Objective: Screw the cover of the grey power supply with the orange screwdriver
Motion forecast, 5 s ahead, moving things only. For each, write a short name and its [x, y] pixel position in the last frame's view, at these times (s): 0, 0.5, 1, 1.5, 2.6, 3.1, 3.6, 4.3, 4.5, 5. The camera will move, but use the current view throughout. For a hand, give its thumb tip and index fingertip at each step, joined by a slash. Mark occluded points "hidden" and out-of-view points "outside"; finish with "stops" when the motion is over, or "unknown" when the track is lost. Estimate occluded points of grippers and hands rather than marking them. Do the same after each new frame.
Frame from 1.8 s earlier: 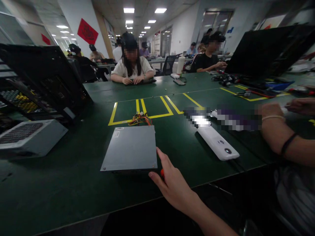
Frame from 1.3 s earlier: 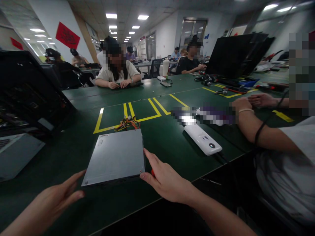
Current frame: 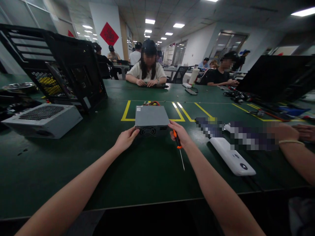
orange and black screwdriver: [179, 145] [175, 148] [177, 145] [177, 145] hidden hidden [246, 165] [187, 145] [186, 143] [183, 136]
left hand: [138, 130]/[139, 130] [126, 138]/[130, 138] [159, 144]/[159, 142] [156, 141]/[160, 141] unknown
right hand: [168, 125]/[166, 120] [171, 123]/[168, 124] [170, 123]/[169, 126] [171, 123]/[169, 126] unknown

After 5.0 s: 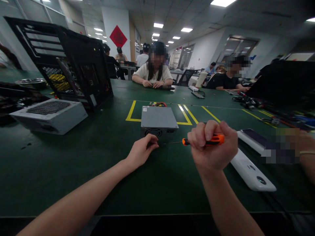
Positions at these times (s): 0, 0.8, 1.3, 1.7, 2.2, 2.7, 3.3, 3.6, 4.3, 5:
orange and black screwdriver: [198, 141] [198, 147] [193, 150] [189, 143] [178, 174] [166, 179] [180, 162] [181, 161] [180, 162] [173, 186]
left hand: [156, 146]/[157, 141] [160, 150]/[163, 142] [159, 151]/[165, 142] [156, 144]/[154, 141] [154, 141]/[153, 140] [154, 141]/[152, 142] [152, 137]/[151, 140] [152, 137]/[151, 140] [154, 139]/[153, 142] [154, 139]/[154, 140]
right hand: [225, 118]/[212, 139] [224, 128]/[213, 150] [211, 134]/[202, 154] [210, 127]/[196, 139] [181, 171]/[179, 169] [167, 174]/[165, 174] [179, 155]/[179, 155] [180, 155]/[181, 156] [180, 157]/[180, 157] [172, 180]/[171, 182]

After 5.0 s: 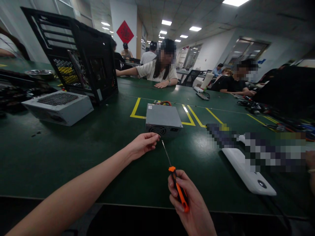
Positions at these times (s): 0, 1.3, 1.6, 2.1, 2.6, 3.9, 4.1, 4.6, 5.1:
grey power supply with coloured cables: [163, 120] [163, 120] [163, 120] [163, 120] [164, 119] [154, 118] stops
orange and black screwdriver: [176, 182] [177, 161] [177, 160] [175, 158] [175, 157] [174, 143] [167, 148] [161, 154] [160, 153]
left hand: [160, 137]/[159, 138] [159, 137]/[162, 135] [159, 138]/[162, 135] [159, 138]/[162, 136] [161, 135]/[166, 128] [150, 131]/[156, 121] stops
right hand: [176, 177]/[174, 178] [176, 155]/[176, 155] [175, 154]/[175, 154] [176, 151]/[172, 151] [176, 152]/[172, 151] [174, 153]/[170, 147] [165, 160]/[159, 156] [157, 176]/[156, 161] [159, 176]/[155, 162]

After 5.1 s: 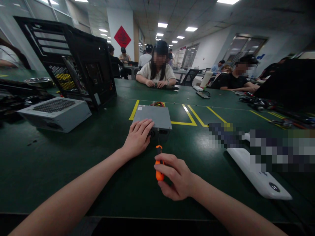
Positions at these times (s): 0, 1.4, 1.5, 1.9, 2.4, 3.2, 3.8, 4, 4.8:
left hand: [149, 135]/[155, 124] [149, 134]/[155, 123] [149, 134]/[155, 123] [149, 134]/[155, 123] [149, 134]/[155, 123] [149, 134]/[155, 123] [149, 135]/[155, 123] [150, 134]/[155, 123] [149, 137]/[156, 135]
right hand: [159, 185]/[154, 168] [155, 187]/[156, 171] [157, 184]/[153, 169] [156, 187]/[158, 169] [158, 185]/[157, 168] [159, 187]/[163, 167] [159, 185]/[156, 165] [158, 186]/[160, 166] [165, 180]/[159, 163]

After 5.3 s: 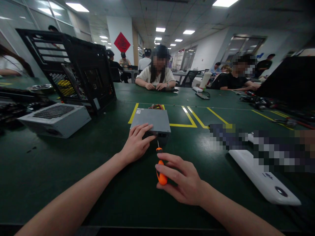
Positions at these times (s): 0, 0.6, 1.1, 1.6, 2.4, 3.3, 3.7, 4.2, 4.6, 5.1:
orange and black screwdriver: [160, 163] [160, 164] [161, 163] [165, 161] [174, 161] [190, 172] [174, 181] [173, 180] [163, 172] [160, 157]
left hand: [148, 141]/[155, 138] [148, 141]/[155, 138] [149, 139]/[154, 136] [148, 141]/[155, 137] [148, 141]/[156, 137] [148, 136]/[150, 136] [147, 136]/[148, 136] [147, 136]/[148, 136] [141, 130]/[143, 132] [144, 131]/[143, 132]
right hand: [162, 185]/[158, 169] [158, 192]/[161, 169] [160, 190]/[159, 169] [163, 171]/[163, 162] [169, 165]/[173, 161] [186, 178]/[187, 178] [174, 188]/[168, 193] [172, 186]/[167, 192] [164, 185]/[160, 175] [159, 165]/[161, 157]

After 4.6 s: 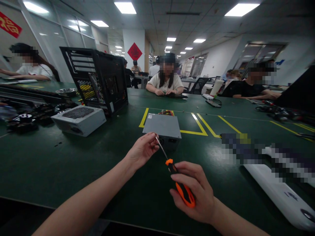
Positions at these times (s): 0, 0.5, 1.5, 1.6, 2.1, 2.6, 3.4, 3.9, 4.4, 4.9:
orange and black screwdriver: [176, 176] [172, 162] [173, 179] [174, 179] [176, 176] [177, 174] [197, 171] [192, 162] [191, 168] [190, 169]
left hand: [155, 134]/[156, 136] [157, 136]/[156, 136] [163, 143]/[165, 145] [164, 145]/[166, 146] [164, 146]/[166, 146] [164, 147]/[166, 146] [169, 154]/[170, 153] [165, 145]/[172, 134] [164, 146]/[172, 135] [162, 145]/[168, 134]
right hand: [176, 188]/[173, 178] [171, 169]/[173, 161] [171, 168]/[169, 170] [174, 168]/[171, 169] [176, 165]/[175, 167] [177, 163]/[176, 165] [196, 169]/[199, 162] [194, 167]/[188, 156] [193, 171]/[189, 164] [191, 176]/[188, 167]

